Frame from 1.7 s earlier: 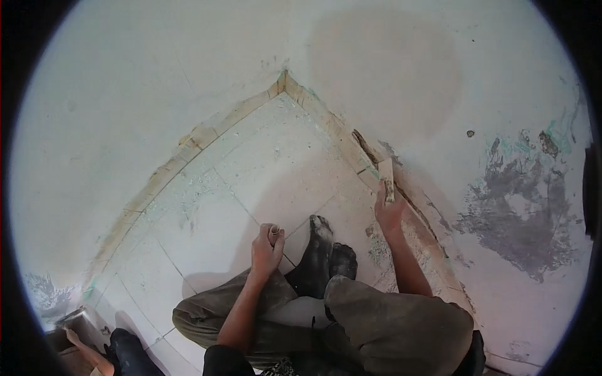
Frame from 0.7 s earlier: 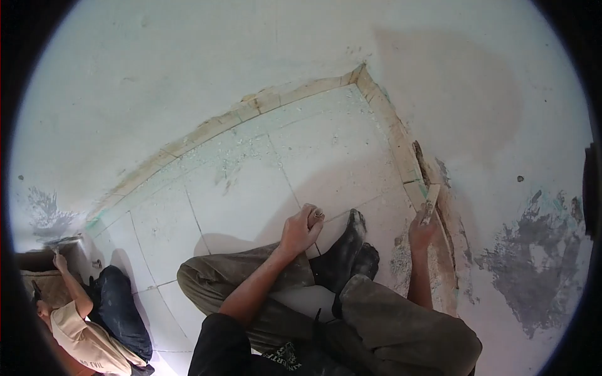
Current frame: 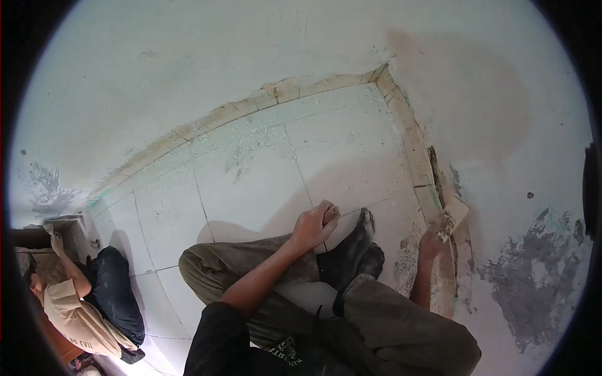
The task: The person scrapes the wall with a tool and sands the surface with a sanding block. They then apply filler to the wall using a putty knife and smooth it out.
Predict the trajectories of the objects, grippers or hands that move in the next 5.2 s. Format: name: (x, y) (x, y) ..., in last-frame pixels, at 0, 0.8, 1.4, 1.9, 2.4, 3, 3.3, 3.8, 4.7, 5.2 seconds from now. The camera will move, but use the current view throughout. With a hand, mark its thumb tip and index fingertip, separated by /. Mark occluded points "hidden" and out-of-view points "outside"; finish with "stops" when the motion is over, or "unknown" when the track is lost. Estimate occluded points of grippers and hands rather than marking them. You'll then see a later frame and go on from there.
wide putty knife: (451, 220) (439, 219) (443, 222) (442, 218) (448, 221) (434, 221) (436, 225) (437, 227) (436, 226) (443, 255)
scraper with round handle: (331, 214) (332, 215) (331, 213) (331, 212) (333, 212) (332, 210) (327, 208) (326, 207) stops
right hand: (432, 223)/(442, 214) (420, 229)/(427, 217) (427, 224)/(429, 224) (426, 226)/(423, 217) (428, 224)/(424, 225) (420, 220)/(408, 224) (430, 220)/(415, 222) (431, 223)/(415, 222) (429, 223)/(413, 224) (436, 245)/(423, 227)

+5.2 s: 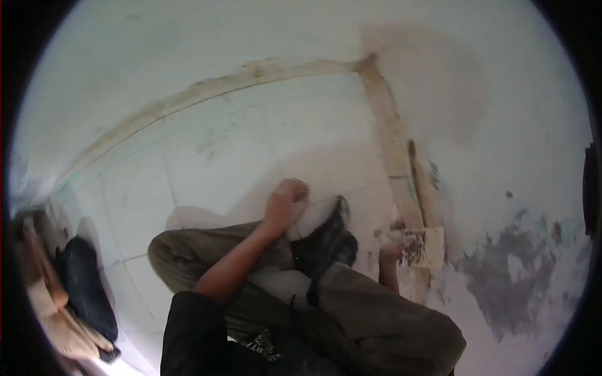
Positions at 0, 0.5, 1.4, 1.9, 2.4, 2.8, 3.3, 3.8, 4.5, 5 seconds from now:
wide putty knife: (420, 247) (429, 230) (444, 215) (443, 221) (444, 220) (443, 218) (438, 214) (436, 216) (431, 215) (432, 197)
left hand: (307, 195)/(304, 189) (307, 193)/(302, 189) (301, 188)/(296, 179) stops
right hand: (413, 237)/(399, 219) (421, 228)/(418, 222) (442, 211)/(443, 208) (441, 217)/(441, 216) (443, 216)/(444, 216) (444, 216)/(444, 218) (431, 214)/(434, 223) (430, 219)/(434, 216) (428, 209)/(431, 207) (430, 192)/(434, 189)

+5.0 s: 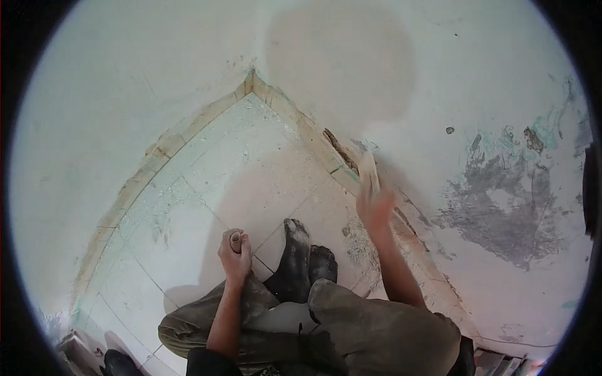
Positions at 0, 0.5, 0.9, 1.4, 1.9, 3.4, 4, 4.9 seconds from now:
wide putty knife: (369, 175) (370, 165) (381, 187) (361, 162) (361, 164) (348, 150) (365, 164) (367, 172)
right hand: (364, 172)/(368, 165) (354, 176)/(360, 171) (376, 183)/(376, 176) (356, 165)/(359, 163) (359, 168)/(360, 171) (351, 154)/(360, 157) (359, 167)/(363, 162) (359, 179)/(364, 176)

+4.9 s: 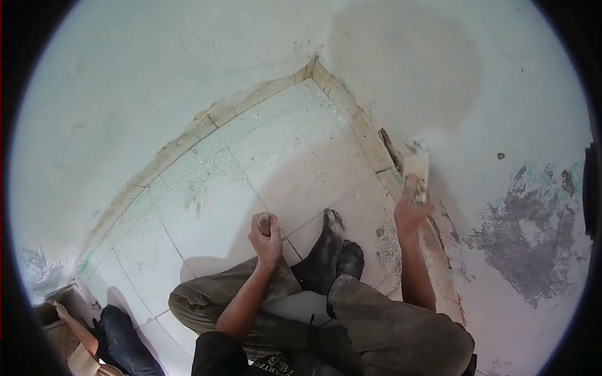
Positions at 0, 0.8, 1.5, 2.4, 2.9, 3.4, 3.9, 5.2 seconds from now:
wide putty knife: (416, 179) (415, 192) (415, 195) (407, 198) (412, 198) (412, 195) (412, 200) (410, 202)
right hand: (408, 184)/(412, 182) (414, 193)/(416, 192) (413, 195)/(424, 192) (404, 200)/(413, 196) (409, 197)/(415, 192) (408, 197)/(414, 191) (407, 202)/(410, 197) (403, 205)/(414, 193)

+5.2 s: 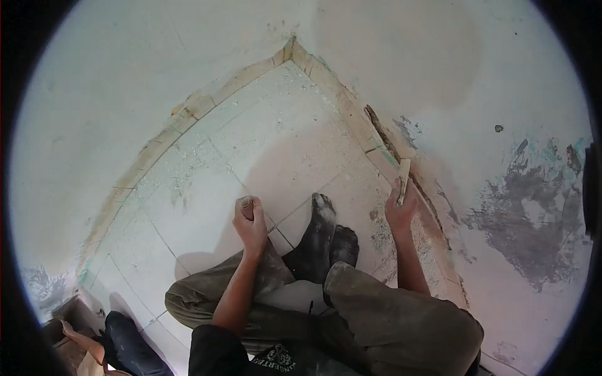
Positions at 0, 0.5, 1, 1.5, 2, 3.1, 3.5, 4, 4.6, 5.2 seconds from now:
wide putty knife: (403, 181) (404, 181) (405, 177) (404, 179) (405, 157) (413, 155) (413, 159) (405, 161) (392, 132) (391, 147)
scraper with round handle: (247, 207) (248, 208) (247, 207) (249, 207) (251, 209) (248, 208) (246, 208) (251, 206) (260, 207) (270, 211)
left hand: (256, 201)/(256, 202) (256, 200)/(255, 202) (255, 200)/(254, 202) (256, 201)/(255, 202) (260, 201)/(258, 203) (255, 200)/(254, 202) (254, 200)/(252, 202) (256, 200)/(255, 200) (266, 202)/(262, 200) (275, 208)/(270, 202)
right hand: (396, 185)/(407, 172) (398, 183)/(403, 173) (396, 184)/(403, 173) (399, 180)/(404, 175) (401, 165)/(407, 161) (400, 149)/(405, 153) (401, 161)/(407, 161) (395, 167)/(405, 160) (387, 144)/(396, 141) (386, 160)/(394, 155)

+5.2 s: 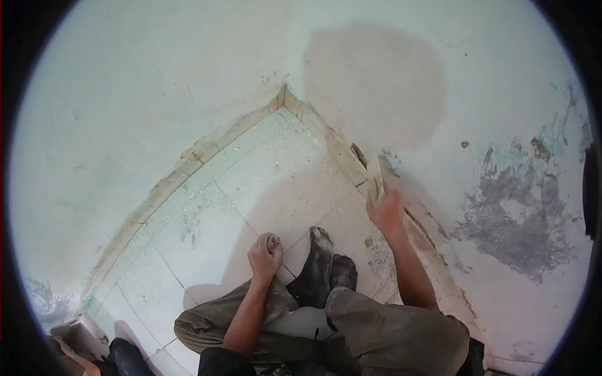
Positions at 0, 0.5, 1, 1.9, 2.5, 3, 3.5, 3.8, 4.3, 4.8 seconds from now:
wide putty knife: (375, 179) (379, 186) (369, 169) (378, 188) (381, 192) (386, 196) (393, 198) (388, 201) (383, 229) (367, 227)
right hand: (371, 190)/(379, 185) (371, 188)/(380, 175) (367, 177)/(375, 166) (370, 197)/(378, 188) (374, 199)/(376, 195) (375, 204)/(378, 198) (390, 211)/(380, 201) (381, 214)/(370, 202) (369, 240)/(371, 232) (365, 235)/(368, 232)

